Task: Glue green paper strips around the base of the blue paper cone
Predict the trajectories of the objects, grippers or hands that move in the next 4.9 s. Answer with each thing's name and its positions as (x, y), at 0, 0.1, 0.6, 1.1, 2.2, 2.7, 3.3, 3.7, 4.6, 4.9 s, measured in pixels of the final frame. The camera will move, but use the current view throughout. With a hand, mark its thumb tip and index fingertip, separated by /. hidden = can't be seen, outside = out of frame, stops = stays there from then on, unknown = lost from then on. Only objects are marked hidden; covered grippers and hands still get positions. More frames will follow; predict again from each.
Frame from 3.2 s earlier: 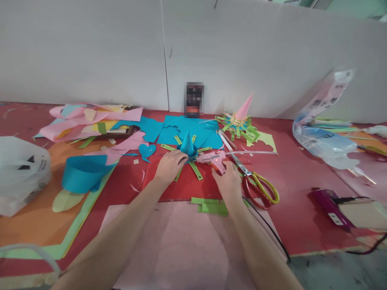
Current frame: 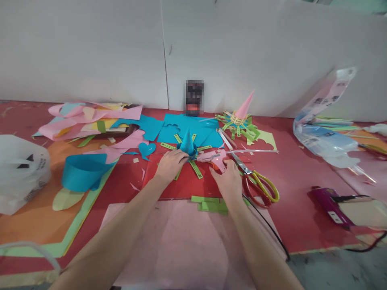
blue paper cone with green strips: (188, 145) (188, 145) (188, 145) (187, 145) (187, 145) (187, 146) (188, 134) (189, 136) (182, 131) (183, 131)
pink hot glue gun: (216, 157) (215, 157) (217, 157) (220, 158) (232, 154) (230, 154) (239, 151) (241, 151) (249, 150) (249, 150)
left hand: (188, 158)/(188, 159) (188, 158)/(188, 159) (188, 158)/(188, 159) (188, 158)/(188, 158) (193, 119)/(195, 119) (190, 131)/(192, 131) (185, 115)/(185, 115) (187, 111)/(184, 114) (184, 110)/(180, 111) (186, 113)/(183, 113)
right hand: (213, 168)/(221, 163) (212, 168)/(221, 163) (212, 168)/(221, 163) (215, 167)/(224, 162) (224, 162)/(234, 158) (222, 162)/(234, 158) (229, 159)/(242, 157) (231, 158)/(244, 157) (239, 156)/(250, 159) (239, 156)/(249, 159)

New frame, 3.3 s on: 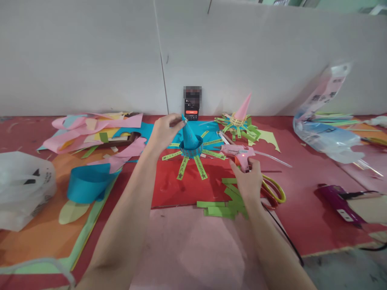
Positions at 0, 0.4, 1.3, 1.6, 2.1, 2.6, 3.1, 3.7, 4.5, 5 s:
blue paper cone with green strips: (190, 140) (191, 141) (184, 137) (185, 137) (192, 149) (192, 144) (192, 150) (183, 141) (189, 143) (190, 137)
pink hot glue gun: (241, 153) (243, 153) (251, 152) (251, 152) (249, 153) (249, 153) (247, 153) (271, 158) (274, 155) (274, 155)
left hand: (185, 121)/(186, 121) (187, 118)/(185, 120) (185, 117)/(181, 118) (187, 120)/(183, 120) (197, 136)/(196, 135) (194, 129)/(193, 131) (198, 129)/(193, 133) (189, 126)/(189, 129) (184, 122)/(195, 117) (188, 120)/(188, 117)
right hand: (232, 162)/(245, 159) (234, 161)/(247, 159) (242, 158)/(253, 160) (242, 158)/(252, 160) (240, 159)/(251, 160) (239, 159)/(251, 160) (238, 159)/(249, 160) (266, 161)/(275, 161) (185, 140)/(189, 135) (188, 129)/(193, 129)

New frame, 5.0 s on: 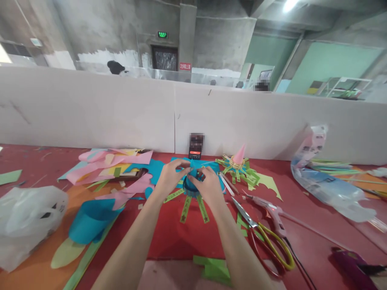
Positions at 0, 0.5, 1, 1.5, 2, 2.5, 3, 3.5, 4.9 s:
blue paper cone with green strips: (192, 182) (187, 179) (189, 182) (207, 169) (250, 136) (243, 148) (239, 155) stops
blue paper sheet with cut edges: (207, 167) (207, 167) (207, 167) (207, 167) (207, 167) (207, 167) (207, 167) (197, 174) (178, 191)
left hand: (191, 168)/(191, 165) (188, 167)/(189, 164) (191, 170)/(190, 165) (180, 157)/(181, 154) (172, 155)/(175, 154) (170, 154)/(172, 154) (166, 154)/(168, 153) (191, 196)/(195, 192) (184, 203)/(177, 207)
right hand: (191, 175)/(195, 174) (210, 170)/(209, 170) (194, 177)/(196, 169) (208, 161)/(213, 163) (250, 130)/(255, 133) (242, 143)/(248, 146) (247, 147)/(249, 148) (194, 187)/(196, 177) (212, 205)/(206, 193)

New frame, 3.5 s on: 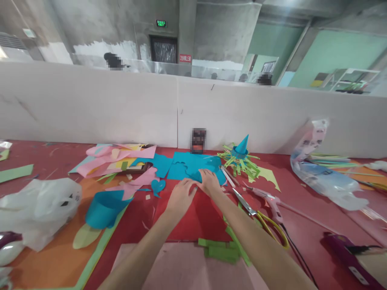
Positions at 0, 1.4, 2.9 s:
blue paper sheet with cut edges: (201, 168) (187, 184) (198, 177)
left hand: (195, 187)/(199, 184) (189, 194)/(183, 197) (194, 198)/(196, 207)
right hand: (197, 179)/(199, 170) (216, 195)/(209, 184) (218, 187)/(217, 194)

